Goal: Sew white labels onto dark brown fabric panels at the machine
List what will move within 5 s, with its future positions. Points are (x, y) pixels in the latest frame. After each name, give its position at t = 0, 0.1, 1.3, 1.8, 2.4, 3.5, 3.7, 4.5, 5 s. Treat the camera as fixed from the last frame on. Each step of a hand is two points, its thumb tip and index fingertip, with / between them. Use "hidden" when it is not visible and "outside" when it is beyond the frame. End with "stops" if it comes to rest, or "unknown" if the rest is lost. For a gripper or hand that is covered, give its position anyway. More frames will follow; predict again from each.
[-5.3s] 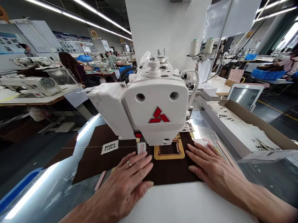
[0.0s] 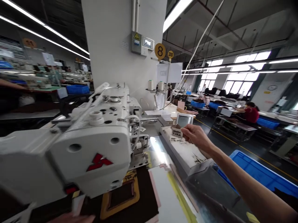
dark brown fabric panel: (120, 199) (120, 199) (120, 199) (120, 199) (120, 199) (120, 199) (120, 199) (120, 199) (112, 213)
white BIMBA Y LOLA label: (177, 133) (158, 161) (124, 195) (120, 199) (120, 199) (119, 201) (118, 201) (118, 202) (118, 199)
right hand: (180, 130)/(183, 136) (163, 149)/(169, 161) (134, 190)/(132, 194) outside/(119, 203) outside/(119, 204) outside/(119, 208) outside/(118, 209) outside/(117, 204) outside/(117, 201)

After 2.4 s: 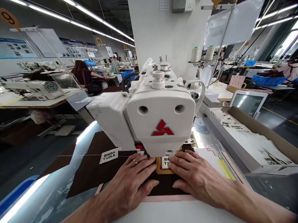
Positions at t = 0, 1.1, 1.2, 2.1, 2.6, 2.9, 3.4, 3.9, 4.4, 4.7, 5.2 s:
dark brown fabric panel: (167, 177) (167, 177) (167, 177) (167, 177) (169, 173) (168, 167) (167, 170) (161, 177) (162, 177) (163, 176) (159, 176)
white BIMBA Y LOLA label: (168, 162) (166, 163) (166, 163) (166, 163) (166, 161) (166, 160) (165, 158) (161, 161) stops
left hand: (152, 180)/(158, 167) (157, 184)/(167, 164) (157, 184)/(166, 164) (158, 184)/(166, 167) (158, 178)/(166, 163) (157, 172)/(165, 159) (154, 174)/(163, 160) (139, 184)/(150, 169) (155, 183)/(160, 165) (156, 183)/(165, 166) (158, 187)/(167, 164)
right hand: (173, 184)/(167, 165) (172, 188)/(167, 168) (172, 189)/(167, 169) (171, 192)/(165, 165) (172, 190)/(165, 162) (171, 179)/(166, 160) (171, 180)/(167, 161) (179, 194)/(170, 168) (169, 216)/(162, 175) (168, 211)/(163, 172) (168, 204)/(165, 176)

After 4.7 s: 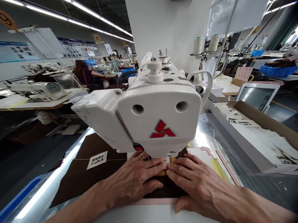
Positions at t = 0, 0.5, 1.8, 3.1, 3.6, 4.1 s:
white BIMBA Y LOLA label: (165, 161) (162, 161) (158, 162) (162, 163) stops
right hand: (171, 215)/(165, 173) (172, 206)/(168, 176) (160, 198)/(167, 165) (177, 188)/(176, 175) stops

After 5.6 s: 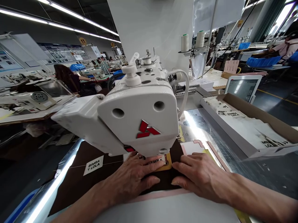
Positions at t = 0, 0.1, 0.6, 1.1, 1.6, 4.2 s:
dark brown fabric panel: (159, 172) (160, 168) (160, 161) (160, 162) (171, 170) hidden
white BIMBA Y LOLA label: (156, 160) (156, 158) (139, 160) (118, 163) (94, 166) (94, 166)
left hand: (155, 179)/(164, 163) (155, 176)/(164, 160) (155, 168)/(161, 155) (155, 169)/(161, 155) (146, 187)/(147, 169) unknown
right hand: (174, 180)/(172, 169) (175, 178)/(173, 168) (176, 175)/(175, 166) (176, 177)/(177, 168) (209, 173)/(202, 170) (257, 112)/(260, 112)

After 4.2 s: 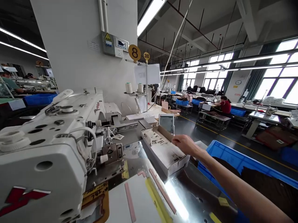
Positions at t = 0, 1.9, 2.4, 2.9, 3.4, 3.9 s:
right hand: (170, 143)/(172, 142) outside outside outside outside outside

